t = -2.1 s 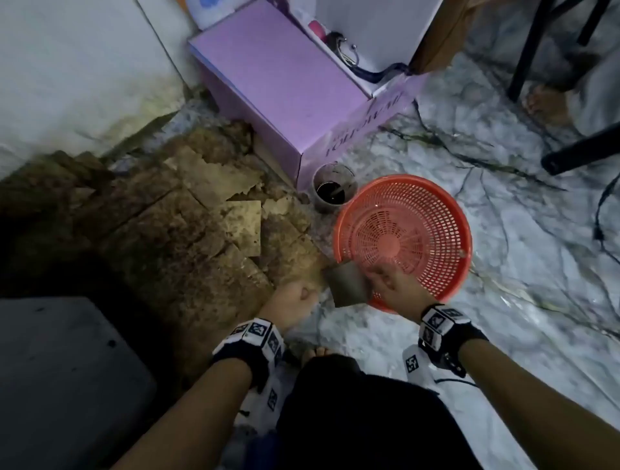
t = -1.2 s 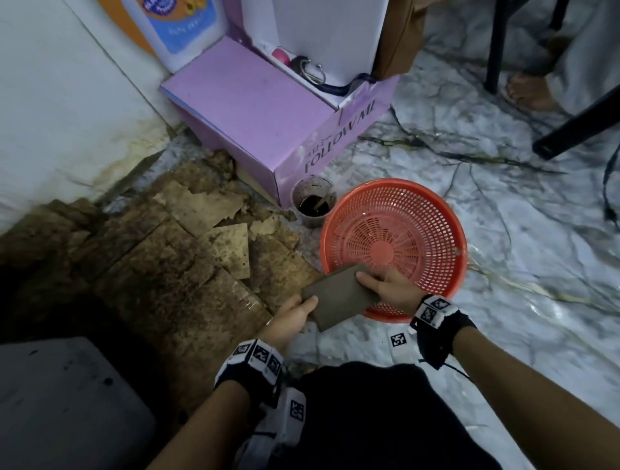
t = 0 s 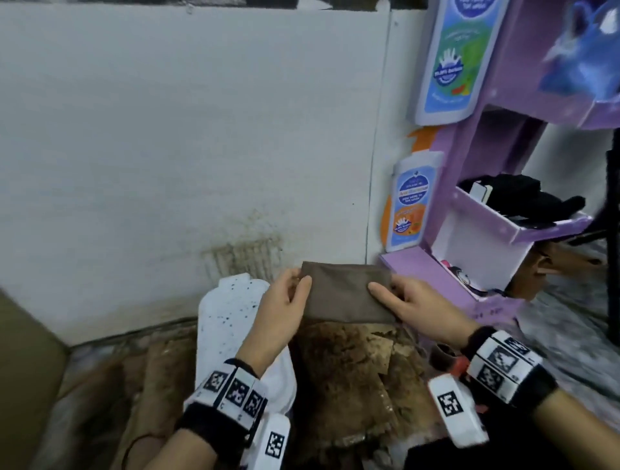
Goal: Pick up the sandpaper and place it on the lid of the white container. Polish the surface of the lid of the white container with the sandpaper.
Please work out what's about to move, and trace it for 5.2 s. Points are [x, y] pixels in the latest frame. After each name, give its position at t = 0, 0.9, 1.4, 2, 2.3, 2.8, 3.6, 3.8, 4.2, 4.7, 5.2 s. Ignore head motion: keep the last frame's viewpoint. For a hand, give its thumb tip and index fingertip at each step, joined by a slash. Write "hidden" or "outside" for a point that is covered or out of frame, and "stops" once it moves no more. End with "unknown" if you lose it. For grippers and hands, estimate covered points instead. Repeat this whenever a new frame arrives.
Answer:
brown sandpaper sheet: [346, 293] [261, 367] [253, 362] [251, 332] [257, 358] [254, 320] [255, 352] [255, 326] [252, 293] [261, 353] [258, 326]
left hand: [307, 275]/[316, 272] [259, 323]/[261, 324] [212, 372]/[197, 345] [233, 411]/[186, 357] stops
right hand: [372, 283]/[379, 303] [275, 380]/[296, 416] [238, 378]/[240, 344] [240, 348]/[240, 317] [243, 379]/[245, 343] [242, 334]/[243, 305] [248, 370]/[245, 335] [245, 339]/[243, 309] [242, 305]/[243, 282] [251, 376]/[252, 340] [249, 338]/[251, 308]

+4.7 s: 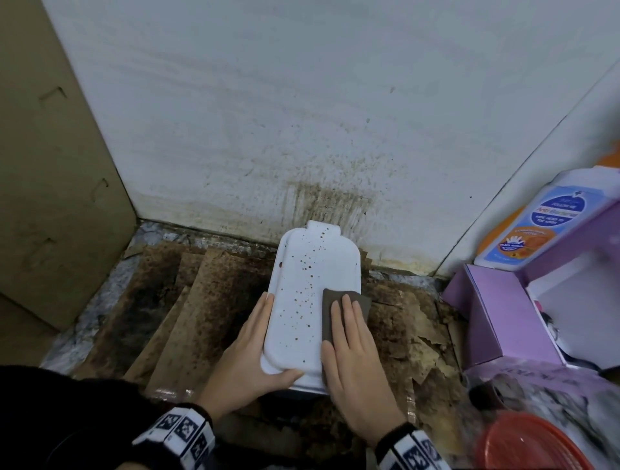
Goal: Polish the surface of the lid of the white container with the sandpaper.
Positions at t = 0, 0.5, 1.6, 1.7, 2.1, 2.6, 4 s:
brown sandpaper sheet: [345, 325] [344, 292] [345, 326] [344, 314] [346, 268] [346, 332] [344, 343]
right hand: [329, 344]/[337, 305] [333, 300]/[340, 268] [330, 343]/[339, 302] [328, 323]/[339, 286] [329, 273]/[342, 245] [333, 348]/[342, 305] [328, 361]/[341, 317]

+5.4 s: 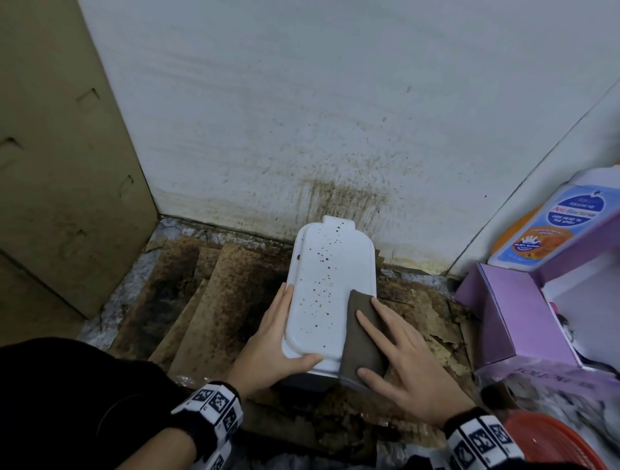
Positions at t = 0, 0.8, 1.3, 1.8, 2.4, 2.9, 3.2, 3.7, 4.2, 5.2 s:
brown sandpaper sheet: [364, 338] [346, 325] [306, 311] [348, 329] [306, 313] [310, 320] [313, 318] [313, 292] [316, 253] [312, 288]
left hand: [322, 354]/[291, 283] [317, 369]/[289, 278] [313, 373]/[282, 280] [318, 373]/[285, 282] [312, 372]/[280, 284] [294, 312]/[281, 273] [342, 323]/[327, 289] [335, 295]/[319, 257] [339, 262]/[322, 228] [334, 294]/[322, 258]
right hand: [362, 371]/[363, 313] [326, 359]/[334, 298] [286, 340]/[294, 281] [332, 361]/[336, 299] [284, 341]/[292, 284] [349, 307]/[363, 276] stops

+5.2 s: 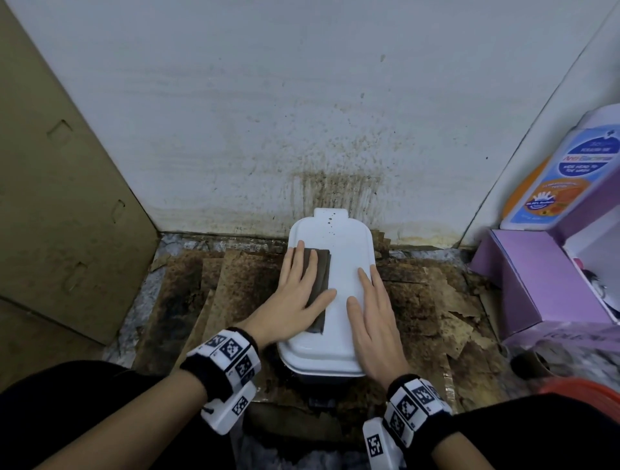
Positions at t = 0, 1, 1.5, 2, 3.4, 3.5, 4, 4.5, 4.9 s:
brown sandpaper sheet: [308, 288] [309, 279] [313, 244] [320, 230] [321, 253] [321, 269] [318, 279] [313, 249] [308, 292]
left hand: [331, 291]/[315, 254] [328, 277]/[314, 246] [329, 241]/[320, 216] [336, 229]/[330, 205] [341, 256]/[336, 228] [340, 273]/[335, 243] [341, 284]/[333, 248] [328, 252]/[313, 221] [326, 296]/[311, 256]

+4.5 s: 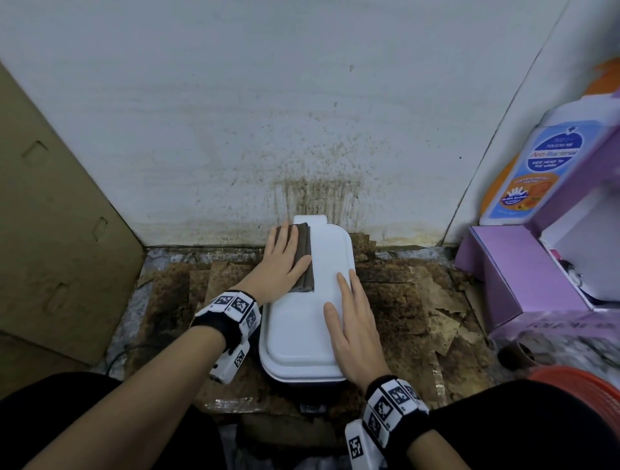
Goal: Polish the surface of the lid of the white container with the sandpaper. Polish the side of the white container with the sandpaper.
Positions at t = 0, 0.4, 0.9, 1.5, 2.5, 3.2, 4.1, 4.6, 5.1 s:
brown sandpaper sheet: [294, 256] [289, 299] [290, 331] [291, 289] [327, 318] [327, 320] [357, 325] [338, 318] [302, 322]
white lidded container: [308, 303] [308, 303] [308, 303] [308, 303] [308, 303] [308, 303] [308, 303] [292, 300] [266, 300]
left hand: [308, 258]/[293, 228] [307, 301]/[291, 263] [311, 329]/[296, 285] [316, 286]/[297, 257] [351, 323]/[334, 290] [290, 317]/[287, 282] [284, 316]/[281, 283] [270, 312]/[269, 285] [284, 301]/[267, 266]
right hand: [328, 305]/[340, 272] [329, 305]/[339, 273] [332, 303]/[340, 272] [336, 302]/[339, 274] [366, 281]/[366, 264] [304, 330]/[312, 300] [361, 324]/[364, 301] [328, 323]/[344, 296] [292, 326]/[305, 298]

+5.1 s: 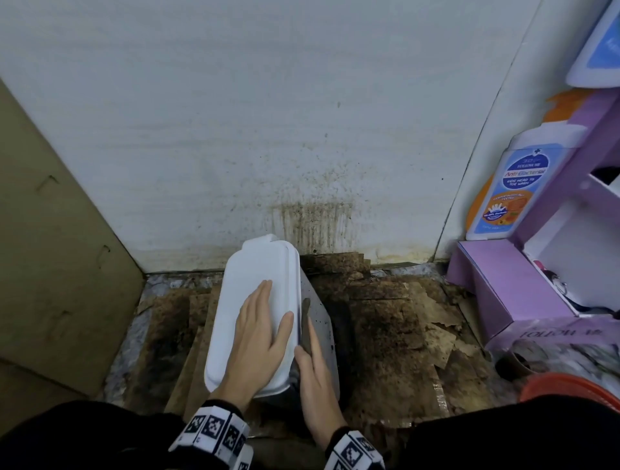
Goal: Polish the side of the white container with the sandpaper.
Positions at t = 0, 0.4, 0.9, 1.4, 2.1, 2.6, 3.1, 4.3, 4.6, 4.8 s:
brown sandpaper sheet: [304, 334] [290, 337] [285, 336] [312, 362] [288, 347] [323, 363] [294, 338] [294, 332] [282, 305] [282, 285]
white lidded container: [268, 317] [262, 320] [262, 320] [255, 320] [256, 320] stops
left hand: [286, 315]/[269, 283] [269, 317]/[256, 282] [262, 316]/[247, 284] [255, 319]/[238, 284] [253, 318]/[238, 285] [253, 318]/[241, 284] [249, 318]/[236, 285] [256, 319]/[243, 285] stops
right hand: [295, 338]/[306, 312] [282, 347]/[293, 320] [279, 350]/[284, 321] [307, 367]/[316, 346] [284, 356]/[290, 328] [319, 361]/[329, 350] [279, 346]/[289, 319] [284, 344]/[292, 319] [274, 311]/[280, 288] [273, 288]/[280, 269]

